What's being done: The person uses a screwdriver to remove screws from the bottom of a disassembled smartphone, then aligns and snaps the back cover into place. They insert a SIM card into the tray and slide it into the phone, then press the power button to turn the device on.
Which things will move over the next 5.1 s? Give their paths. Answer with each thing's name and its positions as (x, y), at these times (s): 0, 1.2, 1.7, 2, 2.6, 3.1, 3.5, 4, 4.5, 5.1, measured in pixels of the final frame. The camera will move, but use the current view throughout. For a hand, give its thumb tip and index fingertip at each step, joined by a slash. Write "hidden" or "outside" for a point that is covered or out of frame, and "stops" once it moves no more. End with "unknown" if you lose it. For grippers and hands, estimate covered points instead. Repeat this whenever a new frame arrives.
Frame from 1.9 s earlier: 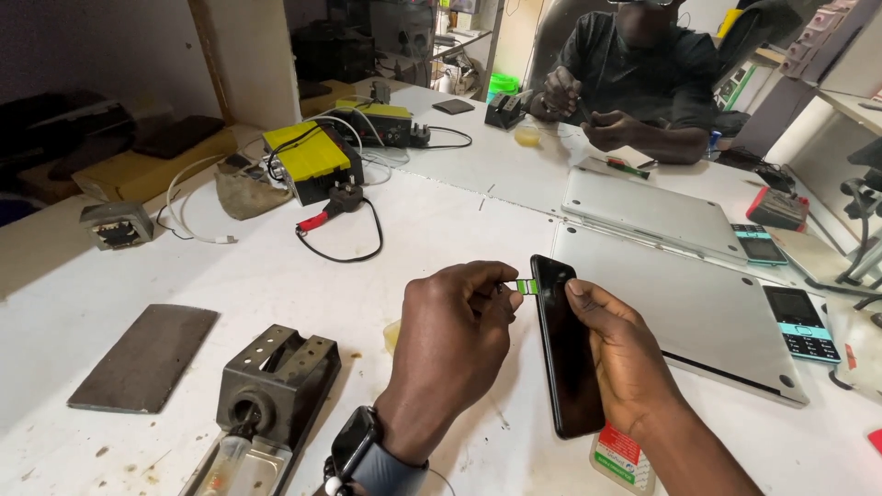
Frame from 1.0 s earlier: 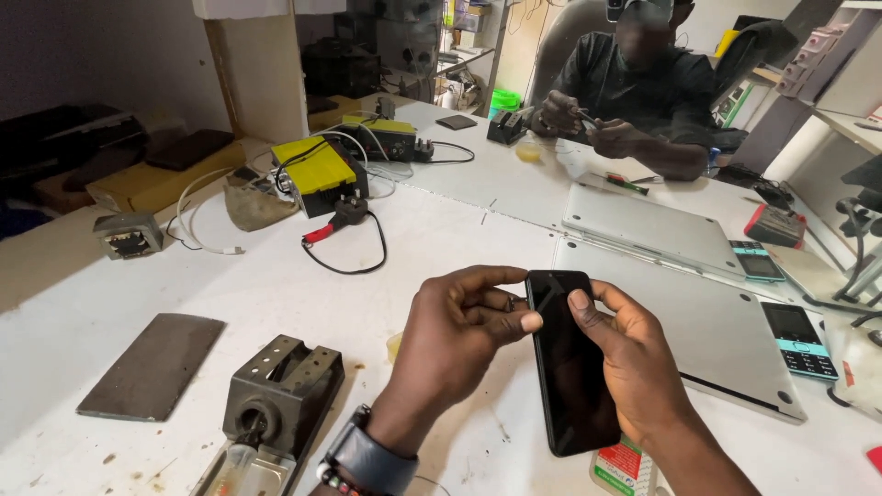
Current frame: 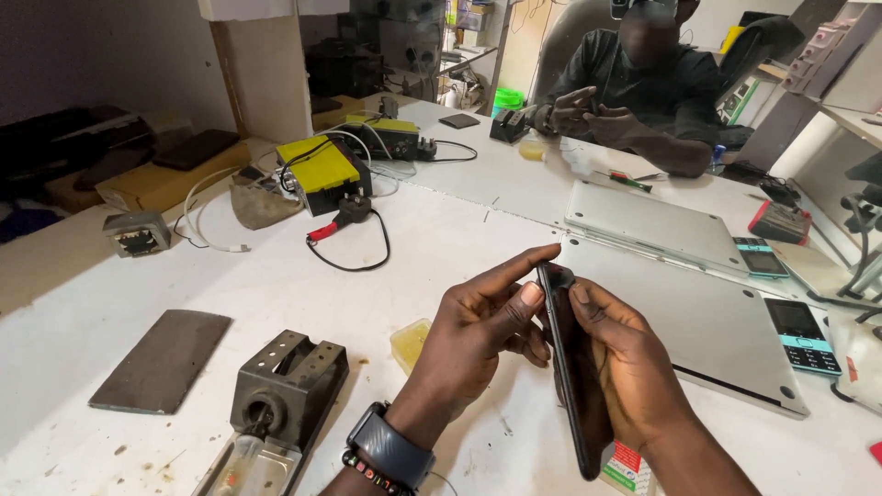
black smartphone: (576, 369) (583, 384) (599, 329) (551, 296) (510, 274) (495, 299) (509, 316) (521, 345) stops
left hand: (540, 291)/(557, 249) (545, 302)/(551, 297) (577, 332)/(548, 358) (499, 276)/(501, 339) (481, 260)/(486, 319) (529, 290)/(514, 292) (537, 299)/(518, 292) (538, 319)/(540, 306) stops
right hand: (571, 289)/(556, 305) (559, 306)/(540, 335) (627, 270)/(624, 285) (538, 313)/(537, 307) (513, 356)/(554, 398) (539, 335)/(553, 350) (565, 319)/(578, 378) (564, 333)/(593, 388) (568, 336)/(605, 390) (568, 337)/(590, 390)

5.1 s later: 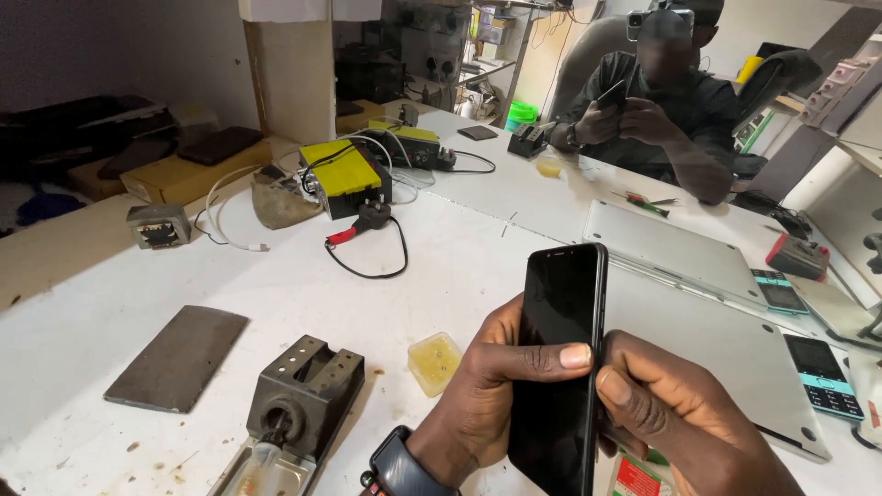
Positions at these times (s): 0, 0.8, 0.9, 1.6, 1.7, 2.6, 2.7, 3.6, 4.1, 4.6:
black smartphone: (558, 372) (567, 379) (567, 380) (566, 381) (568, 383) (518, 327) stops
left hand: (587, 353)/(577, 333) (600, 370)/(593, 345) (599, 374)/(588, 348) (600, 378)/(587, 337) (605, 375)/(592, 331) (454, 266)/(513, 259) (453, 263)/(510, 252) (452, 252)/(516, 245) stops
right hand: (603, 369)/(623, 424) (616, 366)/(621, 420) (618, 379)/(608, 420) (621, 389)/(602, 428) (622, 381)/(615, 427) (563, 347)/(560, 302) (565, 345)/(561, 300) (562, 343)/(552, 306) stops

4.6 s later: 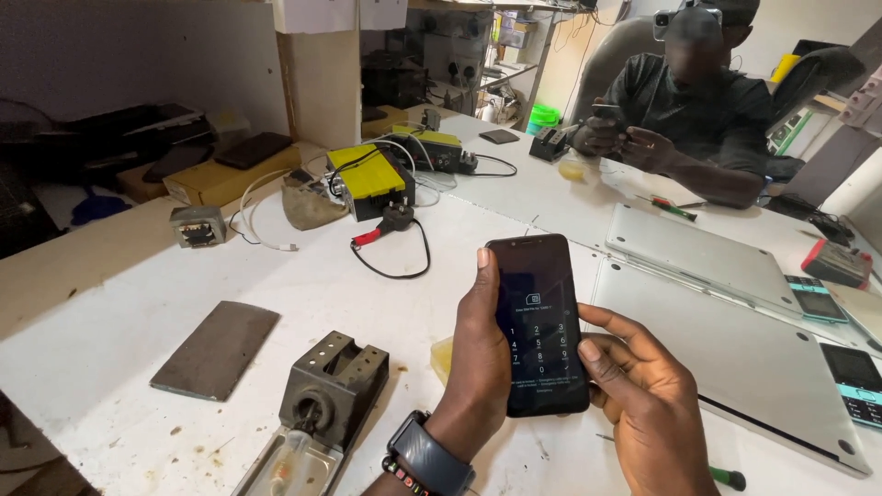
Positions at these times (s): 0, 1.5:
left hand: (482, 251)/(545, 251) (490, 260)/(545, 290)
right hand: (588, 343)/(577, 309) (597, 374)/(580, 340)

